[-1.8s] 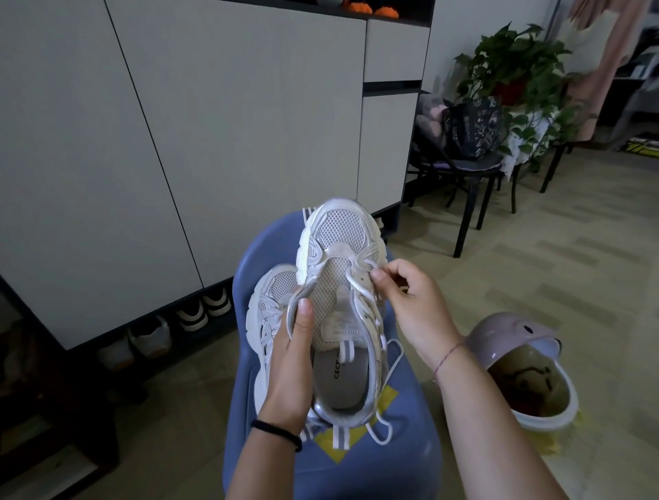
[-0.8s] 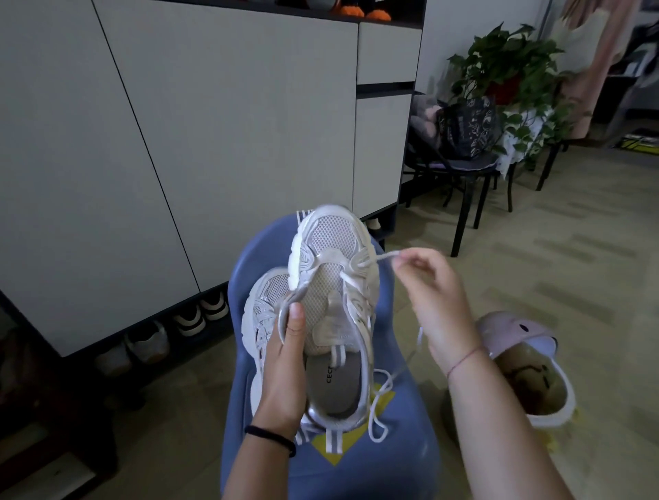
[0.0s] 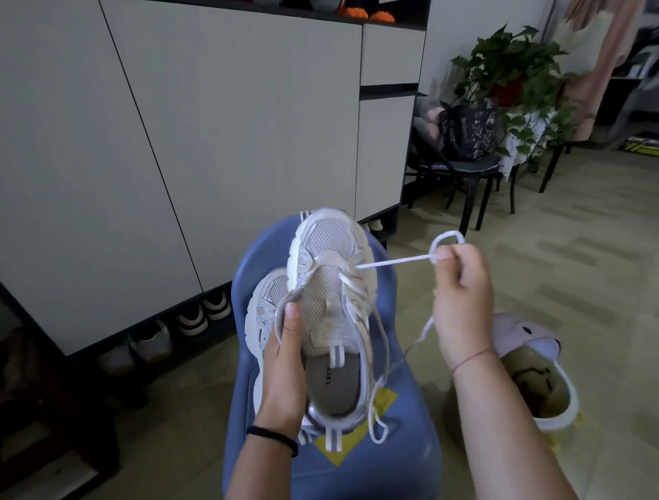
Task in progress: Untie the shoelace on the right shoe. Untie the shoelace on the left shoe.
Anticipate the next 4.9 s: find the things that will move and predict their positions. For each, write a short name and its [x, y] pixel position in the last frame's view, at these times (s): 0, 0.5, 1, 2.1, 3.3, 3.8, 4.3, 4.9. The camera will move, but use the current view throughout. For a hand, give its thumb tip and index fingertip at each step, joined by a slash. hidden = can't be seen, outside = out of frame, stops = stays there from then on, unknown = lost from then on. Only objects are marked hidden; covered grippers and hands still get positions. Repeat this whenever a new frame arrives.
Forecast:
white and silver sneaker: [328, 313] [339, 315] [344, 318] [346, 319] [347, 318] [353, 319] [349, 318] [375, 302]
white shoelace: [432, 258] [392, 277] [387, 277] [397, 281] [397, 287] [458, 282] [409, 281] [448, 302]
left hand: [298, 303]/[313, 283] [312, 304]/[316, 279] [317, 306]/[319, 282] [323, 316]/[315, 281] [328, 311]/[317, 281] [328, 315]/[320, 282] [331, 314]/[320, 280] [354, 295]/[357, 273]
right hand: [434, 246]/[428, 261] [372, 270]/[382, 272] [379, 263]/[385, 282] [375, 268]/[382, 276] [368, 276]/[378, 289] [463, 262]/[472, 272] [381, 267]/[395, 278] [452, 272]/[443, 281]

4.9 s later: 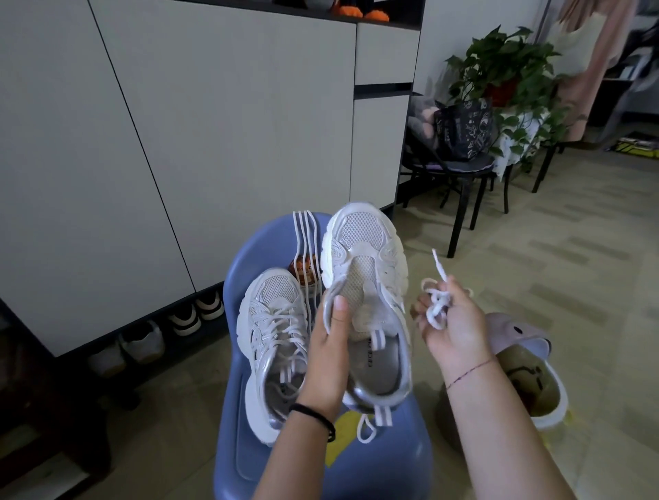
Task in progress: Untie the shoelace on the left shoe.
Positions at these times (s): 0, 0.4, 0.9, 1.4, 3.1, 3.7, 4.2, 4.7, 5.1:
white and silver sneaker: [366, 304] [377, 305] [366, 313] [359, 314] [360, 320] [361, 319] [362, 320] [349, 310] [349, 310]
white shoelace: [439, 303] [411, 335] [397, 345] [393, 349] [392, 416] [380, 420] [380, 423] [342, 435] [342, 435]
left hand: [344, 298]/[348, 275] [368, 316]/[360, 297] [348, 328]/[349, 311] [336, 332]/[336, 313] [346, 319]/[323, 311] [352, 314]/[322, 308] [354, 306]/[326, 287] [241, 347]/[245, 348] [281, 353]/[258, 345]
right hand: [444, 273]/[434, 283] [408, 302]/[395, 313] [400, 310]/[387, 317] [395, 313]/[385, 329] [392, 389]/[391, 398] [414, 361]/[402, 388] [403, 363]/[400, 377] [312, 309]/[305, 315] [315, 338]/[316, 346]

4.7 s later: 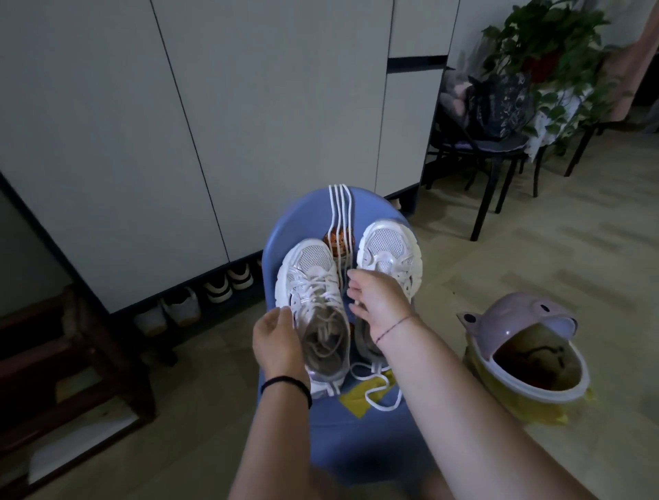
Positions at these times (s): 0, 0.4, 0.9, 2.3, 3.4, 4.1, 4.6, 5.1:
white and silver sneaker: [313, 311] [313, 314] [301, 329] [353, 266] [348, 278] [354, 283] [343, 278] [326, 275]
white shoelace: [318, 294] [318, 294] [318, 294] [359, 245] [371, 261] [380, 261] [386, 255] [375, 256]
left hand: [283, 307]/[287, 309] [322, 313]/[294, 309] [306, 334]/[290, 320] [367, 293]/[323, 256] [363, 305]/[320, 254] [369, 309]/[324, 261] [363, 303]/[317, 259] [339, 294]/[307, 262]
right hand: [351, 275]/[343, 281] [351, 302]/[350, 311] [343, 297]/[337, 296] [368, 273]/[372, 253] [396, 264]/[391, 267] [407, 248]/[408, 263] [451, 238]/[444, 251] [457, 236]/[453, 241]

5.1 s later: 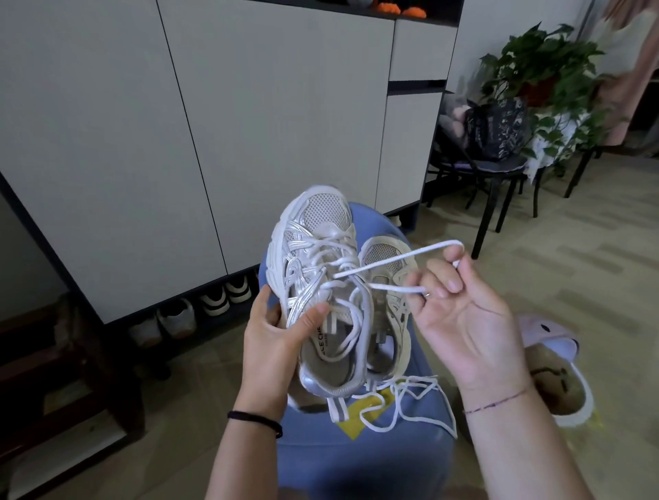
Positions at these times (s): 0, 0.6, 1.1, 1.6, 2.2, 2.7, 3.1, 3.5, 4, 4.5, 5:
white and silver sneaker: [321, 289] [327, 295] [330, 293] [340, 297] [354, 305] [346, 304] [342, 304] [344, 301] [338, 303] [321, 301] [348, 298]
white shoelace: [371, 270] [360, 284] [388, 292] [359, 273] [380, 284] [369, 283] [382, 289] [371, 283] [369, 283] [369, 314] [375, 280]
left hand: [333, 307]/[302, 275] [342, 315]/[309, 275] [342, 317]/[311, 277] [358, 321]/[324, 275] [375, 328]/[330, 277] [376, 326]/[325, 280] [366, 325]/[315, 279] [370, 322]/[326, 275] [363, 324]/[320, 276] [343, 318]/[304, 278] [365, 328]/[331, 271]
right hand: [451, 251]/[447, 255] [394, 260]/[382, 303] [451, 249]/[447, 282] [344, 304]/[364, 298] [384, 268]/[389, 272] [362, 294]/[371, 311] [417, 276]/[420, 275] [370, 282]/[376, 298] [382, 279]/[381, 279] [450, 236]/[439, 267] [376, 284]/[381, 286]

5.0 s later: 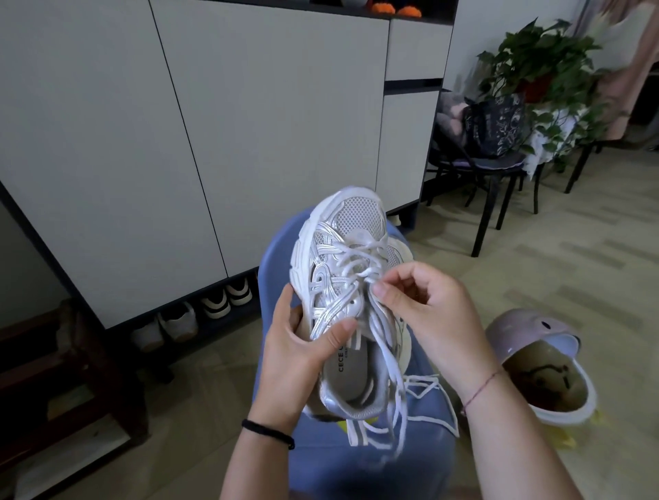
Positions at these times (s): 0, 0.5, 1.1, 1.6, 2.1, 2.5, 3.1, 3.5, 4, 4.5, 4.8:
white and silver sneaker: [344, 299] [344, 299] [341, 300] [343, 302] [327, 294] [334, 298] [331, 298] [330, 298] [342, 300] [333, 300] [352, 306]
left hand: [361, 328]/[327, 272] [361, 328]/[322, 272] [357, 326]/[326, 280] [356, 330]/[318, 279] [339, 316]/[309, 278] [346, 323]/[316, 281] [345, 321]/[316, 282] [345, 324]/[315, 284] [353, 328]/[328, 284] [348, 325]/[319, 281] [366, 332]/[334, 284]
right hand: [372, 284]/[378, 286] [394, 267]/[393, 279] [382, 286]/[373, 281] [425, 256]/[421, 274] [386, 288]/[377, 274] [385, 275]/[381, 286] [384, 269]/[387, 299] [454, 255]/[447, 266] [381, 273]/[386, 298] [413, 269]/[414, 302] [372, 285]/[393, 281]

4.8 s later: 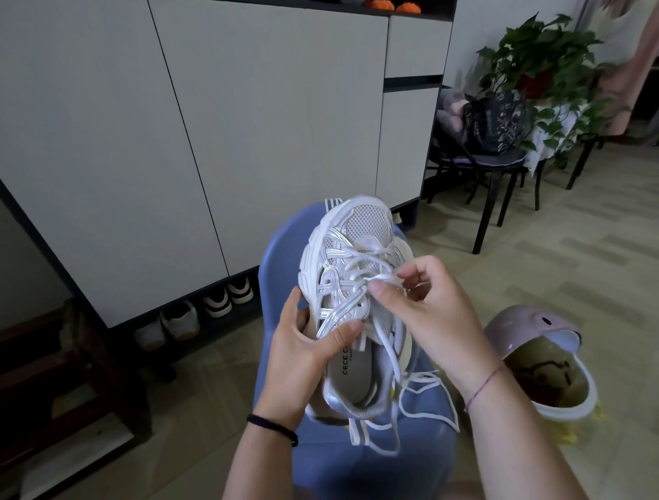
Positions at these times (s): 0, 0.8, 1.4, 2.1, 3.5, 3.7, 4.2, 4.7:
white and silver sneaker: [352, 303] [368, 309] [365, 312] [368, 314] [365, 314] [366, 314] [359, 313] [357, 313]
white shoelace: [375, 280] [378, 278] [376, 282] [383, 288] [398, 291] [384, 288] [378, 279] [403, 287]
left hand: [365, 329]/[334, 281] [374, 335]/[347, 276] [368, 338]/[331, 279] [379, 345]/[345, 286] [385, 348]/[340, 280] [390, 348]/[345, 281] [380, 348]/[328, 273] [374, 343]/[308, 272]
right hand: [371, 281]/[393, 278] [383, 286]/[373, 274] [379, 292]/[378, 292] [383, 278]/[380, 281] [429, 265]/[421, 261] [381, 275]/[383, 283] [378, 272]/[392, 293] [488, 234]/[473, 265]

